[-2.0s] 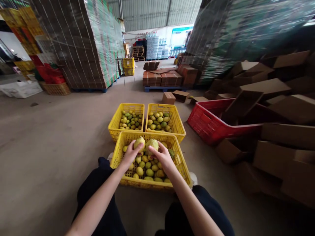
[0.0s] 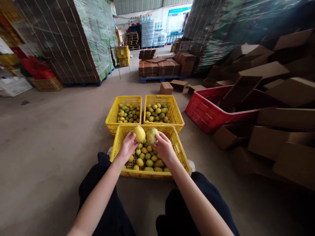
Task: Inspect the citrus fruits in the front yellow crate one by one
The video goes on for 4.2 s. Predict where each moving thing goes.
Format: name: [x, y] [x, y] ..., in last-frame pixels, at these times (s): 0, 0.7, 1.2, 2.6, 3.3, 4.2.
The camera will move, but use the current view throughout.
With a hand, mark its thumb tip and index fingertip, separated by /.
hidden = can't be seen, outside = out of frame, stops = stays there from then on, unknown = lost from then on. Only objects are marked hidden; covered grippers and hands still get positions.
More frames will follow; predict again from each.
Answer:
smooth yellow lemon: [139, 134] [140, 146] [133, 148] [150, 146] [152, 147] [152, 148]
blemished pale yellow-green lemon: [152, 136] [147, 138] [141, 136] [133, 140] [135, 145] [136, 144]
left hand: [136, 134]/[137, 131] [138, 141]/[141, 138] [130, 135]/[141, 134] [130, 132]/[135, 132] [132, 136]/[136, 137] [133, 137]/[138, 138]
right hand: [156, 134]/[154, 133] [144, 141]/[145, 133] [133, 154]/[132, 140] [152, 135]/[149, 138] [155, 138]/[151, 141] [155, 142]/[151, 142]

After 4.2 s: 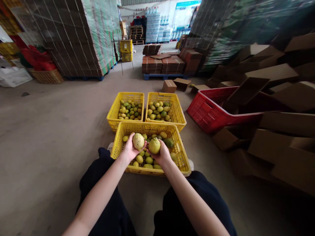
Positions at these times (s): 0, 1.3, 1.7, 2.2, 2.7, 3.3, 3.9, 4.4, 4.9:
smooth yellow lemon: [154, 146] [156, 144] [156, 145] [157, 145] [154, 141] [144, 141] [133, 141] stops
blemished pale yellow-green lemon: [138, 141] [138, 136] [135, 135] [137, 137] [137, 139] [135, 147] [144, 142] [144, 145] [144, 146]
left hand: [136, 134]/[140, 135] [138, 131]/[141, 131] [133, 129]/[141, 131] [134, 129]/[140, 130] [134, 132]/[140, 132] [135, 136]/[141, 137] [129, 129]/[137, 134] [131, 132]/[141, 138] [132, 132]/[140, 138]
right hand: [157, 140]/[153, 140] [158, 135]/[155, 138] [159, 136]/[158, 138] [159, 135]/[156, 138] [155, 134]/[154, 133] [131, 153]/[134, 140] [139, 146]/[143, 134] [138, 148]/[142, 138] [137, 148]/[141, 138]

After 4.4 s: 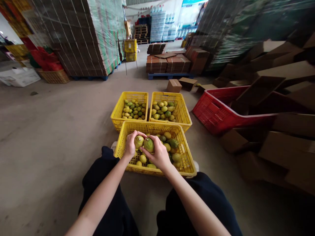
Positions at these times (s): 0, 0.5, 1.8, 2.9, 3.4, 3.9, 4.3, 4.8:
smooth yellow lemon: [139, 141] [138, 141] [133, 138] [138, 139] stops
blemished pale yellow-green lemon: [149, 145] [148, 145] [153, 142] [160, 146] [157, 147] [159, 145] [160, 143] [162, 141]
left hand: [136, 131]/[145, 138] [136, 132]/[144, 137] [131, 131]/[134, 132] [138, 131]/[141, 133] [134, 136]/[135, 133] [136, 131]/[139, 133] [136, 133]/[143, 132] [135, 130]/[140, 127]
right hand: [142, 147]/[146, 137] [142, 147]/[146, 137] [154, 132]/[152, 138] [162, 137]/[158, 139] [159, 139]/[156, 141] [161, 136]/[157, 139] [163, 137]/[158, 135] [166, 134]/[162, 129]

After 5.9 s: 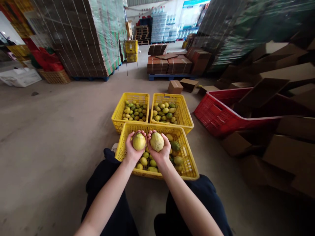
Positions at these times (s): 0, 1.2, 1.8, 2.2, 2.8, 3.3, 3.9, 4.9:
smooth yellow lemon: [139, 142] [140, 144] [141, 139] [142, 138] [144, 138] [142, 136] [139, 140] [139, 138]
blemished pale yellow-green lemon: [157, 142] [160, 150] [159, 144] [159, 143] [159, 139] [159, 140] [160, 144] [154, 139]
left hand: [135, 132]/[138, 131] [138, 136]/[142, 134] [137, 136]/[140, 133] [139, 134]/[143, 134] [151, 143]/[146, 132] [149, 141]/[145, 132] [138, 133]/[144, 130] [134, 133]/[138, 128]
right hand: [159, 134]/[156, 130] [163, 141]/[158, 137] [163, 139]/[160, 137] [162, 137]/[163, 139] [154, 143]/[163, 134] [154, 144]/[163, 136] [164, 137]/[157, 133] [159, 133]/[155, 131]

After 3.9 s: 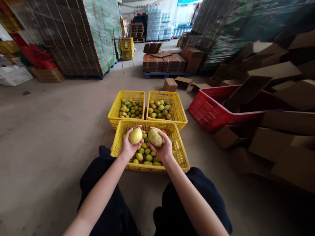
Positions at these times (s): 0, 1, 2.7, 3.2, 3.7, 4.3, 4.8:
smooth yellow lemon: [136, 136] [135, 135] [121, 136] [140, 147] [140, 156] stops
blemished pale yellow-green lemon: [155, 138] [149, 134] hidden hidden hidden hidden hidden
left hand: [134, 128]/[140, 126] [130, 128]/[134, 124] [117, 133]/[120, 128] [143, 139]/[146, 138] [152, 144]/[148, 144] [128, 147]/[125, 147] [127, 145]/[125, 145]

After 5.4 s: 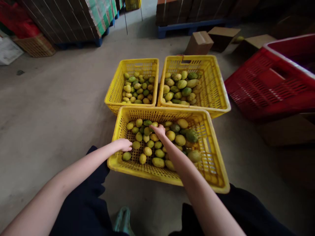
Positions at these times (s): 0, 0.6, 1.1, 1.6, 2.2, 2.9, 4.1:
smooth green lemon: [154, 126] outside [271, 235] [258, 234] [185, 171] [165, 191] [190, 179]
rough pale green lemon: hidden hidden hidden [161, 126] [134, 150] [138, 154] [146, 162]
left hand: [132, 140]/[129, 141] [153, 129]/[152, 131] [159, 134]/[162, 129] [164, 129]/[158, 123] [130, 134]/[139, 136] [134, 138]/[139, 139] [141, 147]/[151, 147]
right hand: [151, 125]/[155, 126] [280, 206]/[258, 197] unknown

